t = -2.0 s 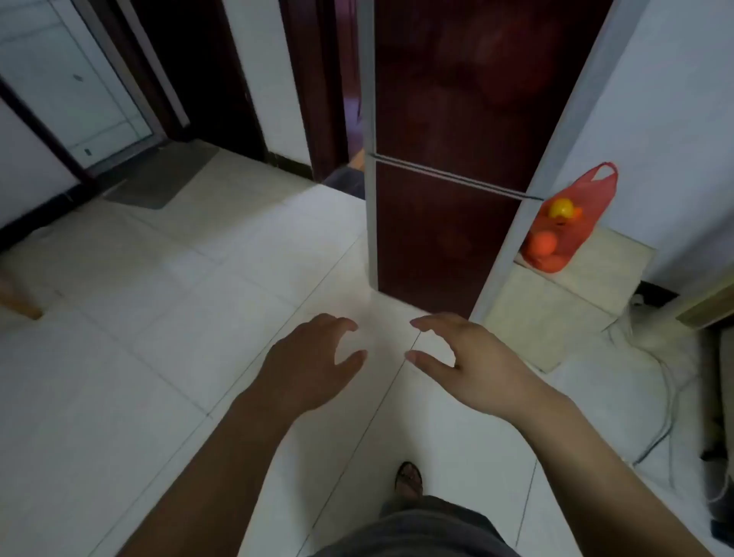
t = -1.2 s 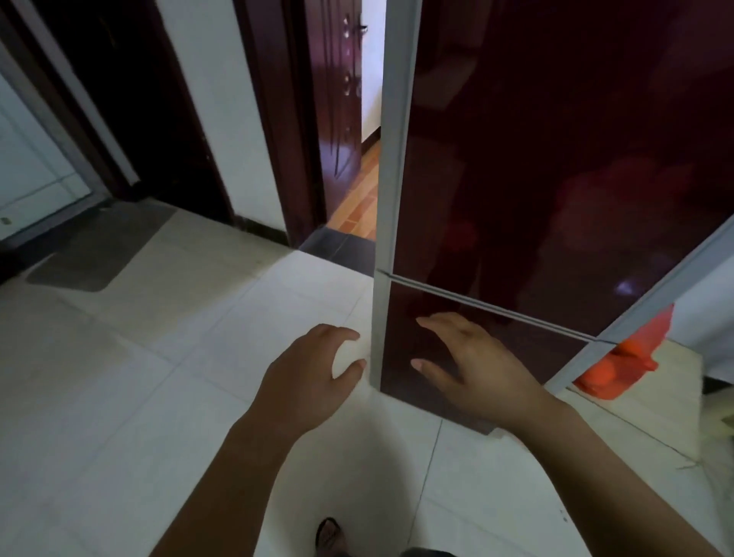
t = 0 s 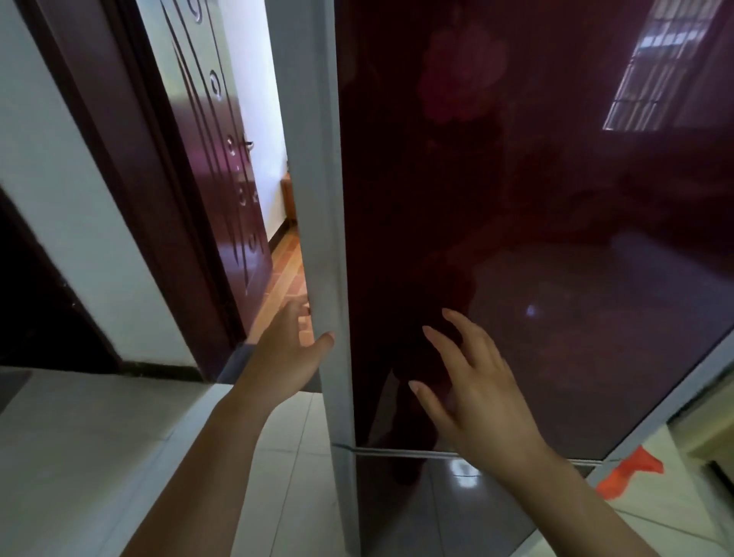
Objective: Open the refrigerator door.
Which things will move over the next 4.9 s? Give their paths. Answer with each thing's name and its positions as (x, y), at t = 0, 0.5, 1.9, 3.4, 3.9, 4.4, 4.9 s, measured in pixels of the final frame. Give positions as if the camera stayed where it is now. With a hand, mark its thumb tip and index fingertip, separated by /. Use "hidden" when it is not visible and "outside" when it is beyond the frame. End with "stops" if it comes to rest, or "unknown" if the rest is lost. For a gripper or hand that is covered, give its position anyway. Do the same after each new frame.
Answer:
dark red upper refrigerator door: (516, 195) (550, 209) (589, 272) outside outside outside outside
left hand: (335, 328)/(326, 297) (337, 329)/(326, 284) outside unknown
right hand: (414, 380)/(427, 326) (363, 354)/(398, 292) outside unknown

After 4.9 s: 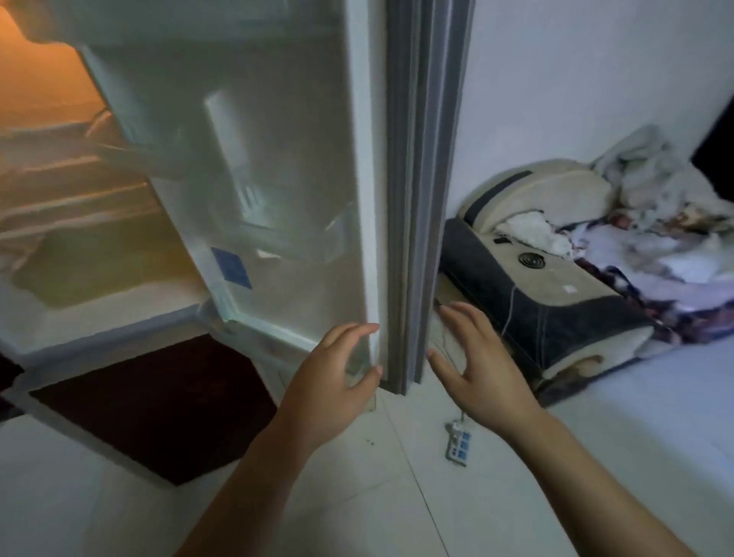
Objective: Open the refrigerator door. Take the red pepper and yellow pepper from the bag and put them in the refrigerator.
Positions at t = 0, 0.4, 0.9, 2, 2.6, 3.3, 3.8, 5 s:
left hand: (380, 364)/(382, 323) (474, 393)/(480, 356) (579, 368)/(565, 341) (477, 261)/(457, 255) (425, 247)/(411, 245) (313, 262)/(303, 263) (302, 282)/(288, 283) (289, 293)/(282, 297)
right hand: (425, 347)/(437, 301) (505, 387)/(508, 356) (605, 359)/(593, 344) (489, 250)/(474, 248) (436, 236)/(424, 235) (321, 241)/(311, 242) (302, 271)/(294, 275) (292, 281)/(283, 284)

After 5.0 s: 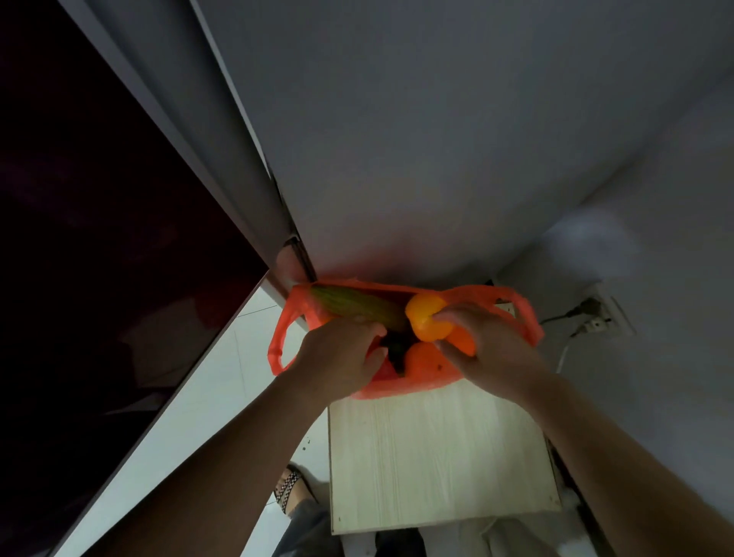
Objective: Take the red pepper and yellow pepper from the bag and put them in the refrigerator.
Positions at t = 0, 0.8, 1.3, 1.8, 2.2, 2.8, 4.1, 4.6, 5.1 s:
red bell pepper: hidden (370, 362) (384, 358) (381, 366) (377, 340) (367, 353) (300, 551) outside outside
round yellow apple-like pepper: (428, 316) (428, 316) (431, 317) (430, 322) (426, 331) (423, 339) (437, 526) outside outside
red plastic bag: (399, 342) (387, 351) (398, 346) stops
left hand: (390, 342)/(392, 323) (360, 388)/(360, 379) (395, 354)/(397, 332) (390, 382)/(392, 343) (391, 356)/(376, 307) (382, 366)/(361, 314) outside/(274, 472) outside outside
right hand: (438, 345)/(434, 319) (402, 395)/(392, 364) (425, 361)/(418, 332) (429, 344)/(419, 310) (422, 340)/(405, 308) (419, 363)/(406, 316) outside/(443, 491) outside outside

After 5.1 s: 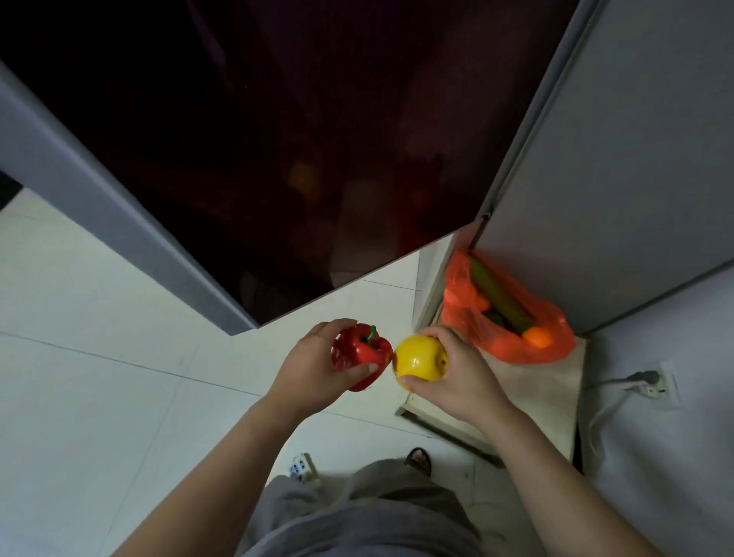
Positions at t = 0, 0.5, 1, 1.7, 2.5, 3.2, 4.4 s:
red bell pepper: (361, 355) (165, 402) outside (23, 192) (210, 45) (399, 8) outside
round yellow apple-like pepper: (420, 362) (221, 409) (41, 389) (80, 198) (227, 76) (403, 20) outside
left hand: (374, 364)/(359, 316) (164, 415)/(163, 366) outside (16, 193)/(12, 162) (206, 46)/(216, 21) (392, 9)/outside outside
right hand: (402, 379)/(416, 334) (195, 429)/(224, 367) (12, 414)/(49, 355) (60, 211)/(86, 181) (214, 79)/(243, 63) (392, 24)/(423, 5) outside

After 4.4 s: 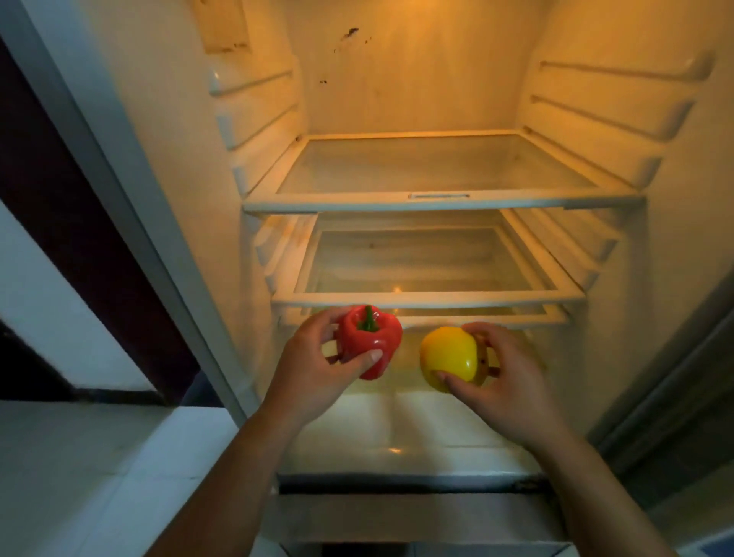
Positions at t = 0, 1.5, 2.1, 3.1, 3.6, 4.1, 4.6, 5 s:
red bell pepper: (368, 339) (336, 141) stops
round yellow apple-like pepper: (451, 358) (440, 307) (446, 306) (488, 371) (493, 400) (509, 410) (505, 410) (503, 417)
left hand: (378, 355)/(359, 308) (358, 139)/(314, 101) (352, 134)/(308, 109) (367, 233)/(333, 184) (397, 391)/(392, 355) (388, 402)/(382, 357) (389, 412)/(382, 366) (389, 434)/(381, 386)
right hand: (439, 380)/(462, 330) (425, 333)/(444, 279) (433, 328)/(455, 276) (477, 398)/(498, 337) (479, 420)/(501, 373) (498, 427)/(520, 385) (491, 429)/(516, 382) (490, 434)/(515, 385)

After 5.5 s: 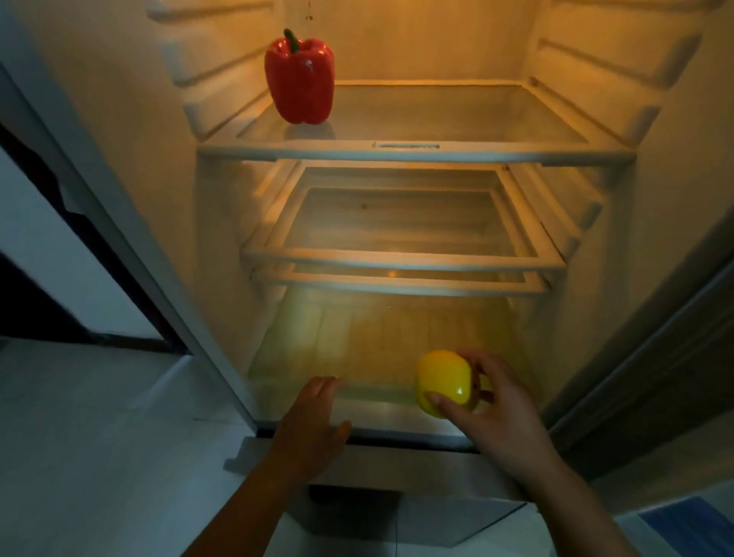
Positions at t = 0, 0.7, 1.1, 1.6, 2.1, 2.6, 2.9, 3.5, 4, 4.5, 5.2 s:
round yellow apple-like pepper: (446, 382) (428, 350) (408, 327) (390, 338) (347, 352) (334, 371) (329, 378) (323, 360) (327, 345) (329, 353) (340, 365)
translucent crisper drawer: (390, 356) (386, 353) (386, 353) (386, 353) (392, 358) (395, 365) (395, 367) (393, 365) (388, 362) (389, 358) (404, 374)
left hand: (352, 414)/(345, 371) (379, 369)/(381, 338) (397, 339)/(400, 327) (392, 340)/(390, 327) (355, 365)/(345, 328) (341, 385)/(331, 342) (338, 400)/(330, 352) (333, 377)/(325, 335) (334, 366)/(328, 328) (333, 366)/(327, 322) (399, 441)/(395, 391)
right hand: (432, 399)/(453, 356) (423, 371)/(444, 331) (409, 354)/(434, 317) (393, 373)/(420, 324) (406, 407)/(409, 384) (409, 436)/(407, 408) (403, 437)/(406, 412) (409, 435)/(408, 413) (416, 436)/(410, 418) (415, 437)/(409, 418) (434, 472)/(432, 437)

